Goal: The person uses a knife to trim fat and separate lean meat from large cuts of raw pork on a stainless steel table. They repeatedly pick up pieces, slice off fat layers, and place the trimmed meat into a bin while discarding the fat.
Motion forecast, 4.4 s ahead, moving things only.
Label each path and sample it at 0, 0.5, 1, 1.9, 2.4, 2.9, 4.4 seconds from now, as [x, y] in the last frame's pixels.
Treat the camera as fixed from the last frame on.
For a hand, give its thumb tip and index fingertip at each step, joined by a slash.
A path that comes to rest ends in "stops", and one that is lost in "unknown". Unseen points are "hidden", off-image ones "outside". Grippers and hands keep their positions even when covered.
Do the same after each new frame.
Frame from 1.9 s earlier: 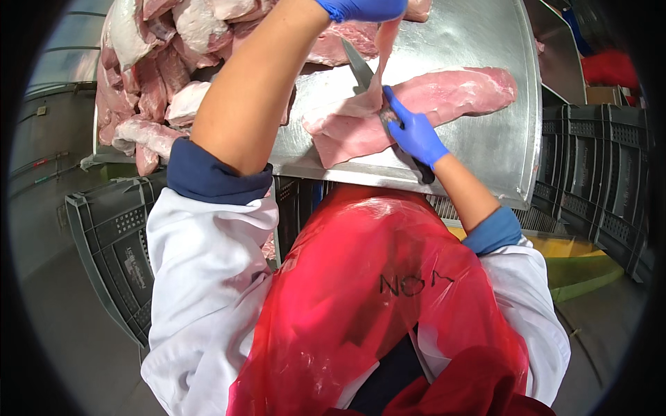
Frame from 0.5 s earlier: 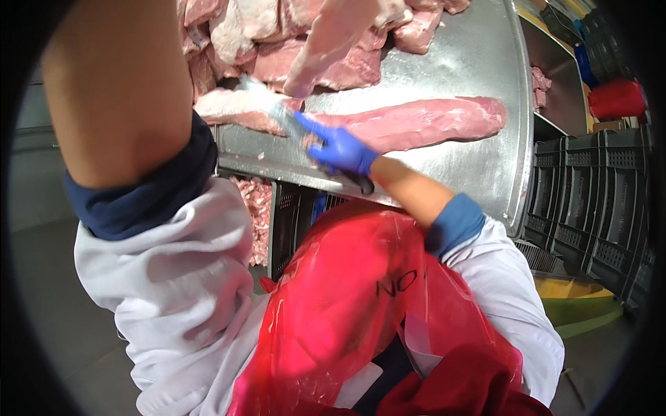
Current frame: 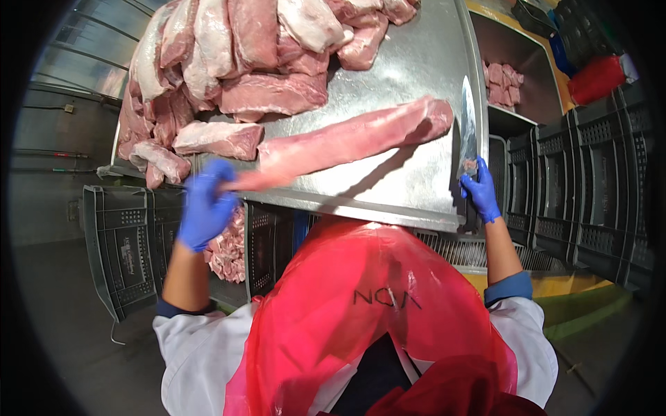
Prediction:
black-handled knife: [468, 156] [411, 96] [404, 183] [402, 166] [356, 159] [446, 133] [521, 243]
lean pink pork loin: [359, 137] [332, 125] [347, 107] stops
long pork strip: [328, 149] [375, 167] [386, 163] [358, 180] [363, 193] [292, 211] [553, 114]
short pork offcut: hidden hidden hidden [383, 137] [352, 139] [447, 103] [492, 105]
left hand: [229, 189]/[229, 175] [367, 143]/[361, 128] [373, 191]/[377, 196] [341, 198]/[345, 206] [371, 221]/[366, 232] [285, 232]/[283, 240] [530, 150]/[539, 136]
right hand: [461, 176]/[471, 155] [410, 106]/[413, 94] [425, 193]/[411, 176] [421, 179]/[411, 162] [373, 170]/[362, 152] [456, 143]/[451, 126] [518, 263]/[514, 252]

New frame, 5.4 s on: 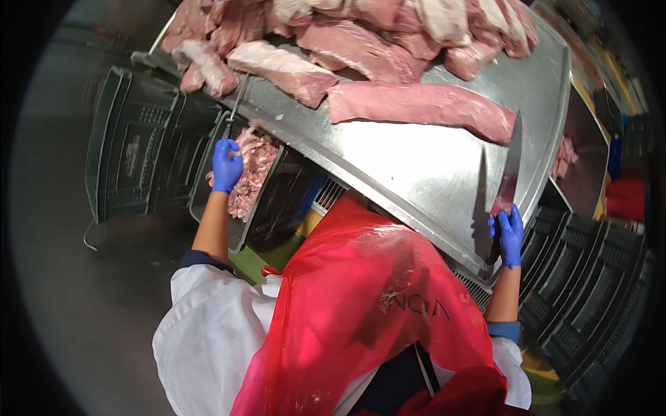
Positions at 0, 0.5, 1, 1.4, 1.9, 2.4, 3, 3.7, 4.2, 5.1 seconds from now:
black-handled knife: [506, 192] [495, 165] [503, 235] [509, 249] [506, 137] [497, 140] [500, 170] [453, 155] [465, 174] [439, 221]
lean pink pork loin: [421, 104] [431, 108] [437, 157] [452, 153] [437, 151] [439, 149] [443, 139] [429, 139] stops
thin pork trimming: hidden hidden hidden hidden hidden hidden [491, 108] [477, 86] [196, 125] hidden
left hand: [236, 156]/[236, 148] [339, 99]/[337, 80] [441, 120]/[435, 111] [482, 116]/[479, 114] [488, 115]/[482, 112] [492, 118]/[484, 115] [492, 107]/[485, 106] [486, 77]/[485, 74] [175, 121]/[178, 117] [395, 121]/[381, 97]
right hand: [501, 211]/[500, 207] [488, 178]/[487, 178] [489, 248]/[487, 248] [492, 261]/[491, 260] [502, 145]/[516, 135] [500, 158]/[505, 134] [503, 181]/[504, 150] [456, 165]/[459, 137] [465, 198]/[474, 164] [444, 242]/[449, 211]

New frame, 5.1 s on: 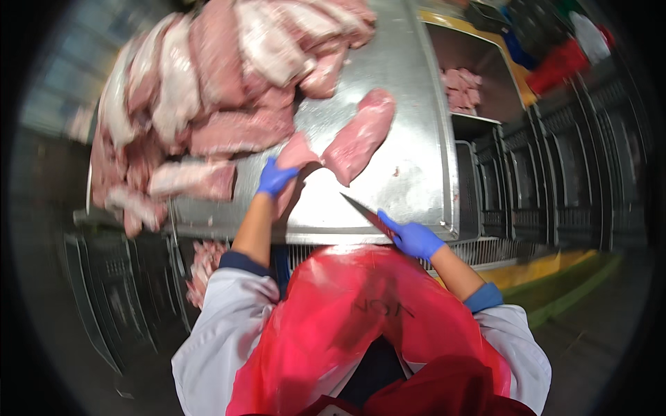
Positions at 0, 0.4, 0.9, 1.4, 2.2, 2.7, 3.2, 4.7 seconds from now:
black-handled knife: [380, 224] [447, 225] [452, 238] [452, 198] [453, 196] [440, 183] [442, 195] [401, 85]
lean pink pork loin: [360, 135] [360, 135] [345, 148] [478, 16] hidden hidden hidden hidden
lean pork loin half: [293, 166] [396, 33] hidden hidden hidden hidden hidden hidden
fat-capped pork loin: [216, 54] [216, 54] [216, 54] [216, 54] [229, 45] [229, 59] [323, 158] [355, 146]
left hand: [297, 169]/[278, 156] [367, 20]/[375, 27] [345, 154]/[338, 149] [295, 13]/outside [242, 58]/[239, 57] [245, 100]/[238, 94] [317, 206]/[311, 182] [376, 134]/[367, 104]
right hand: [395, 236]/[383, 210] [447, 250]/[459, 221] [446, 262]/[456, 239] [447, 221]/[461, 194] [450, 222]/[462, 192] [438, 216]/[449, 182] [440, 223]/[451, 192] [401, 92]/[405, 74]

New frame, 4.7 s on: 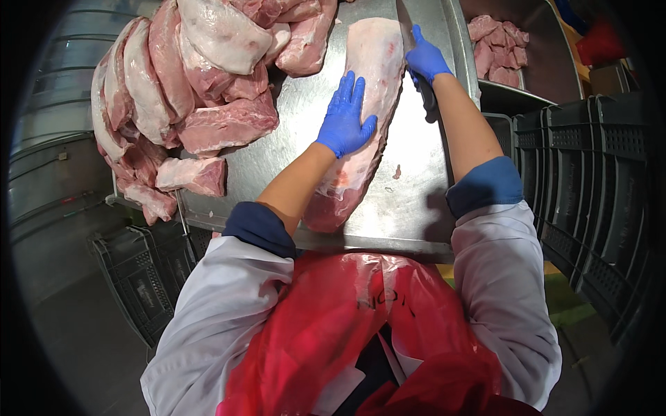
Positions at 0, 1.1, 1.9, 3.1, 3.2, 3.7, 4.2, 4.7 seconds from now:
black-handled knife: [411, 47] [396, 120] [409, 204] [372, 211] [369, 202] [366, 194] [366, 164] [360, 192]
left hand: [373, 119]/[358, 80] [372, 107]/[356, 72] [356, 130]/[347, 94] [330, 142]/[330, 113] [329, 142]/[330, 113] [336, 143]/[336, 114] [345, 141]/[342, 111] unknown
right hand: [409, 57]/[416, 30] [392, 122]/[402, 87] [401, 224]/[425, 189] [369, 228]/[386, 192] [363, 216]/[381, 182] [360, 196]/[381, 166] [359, 174]/[385, 145] [358, 200]/[378, 166]

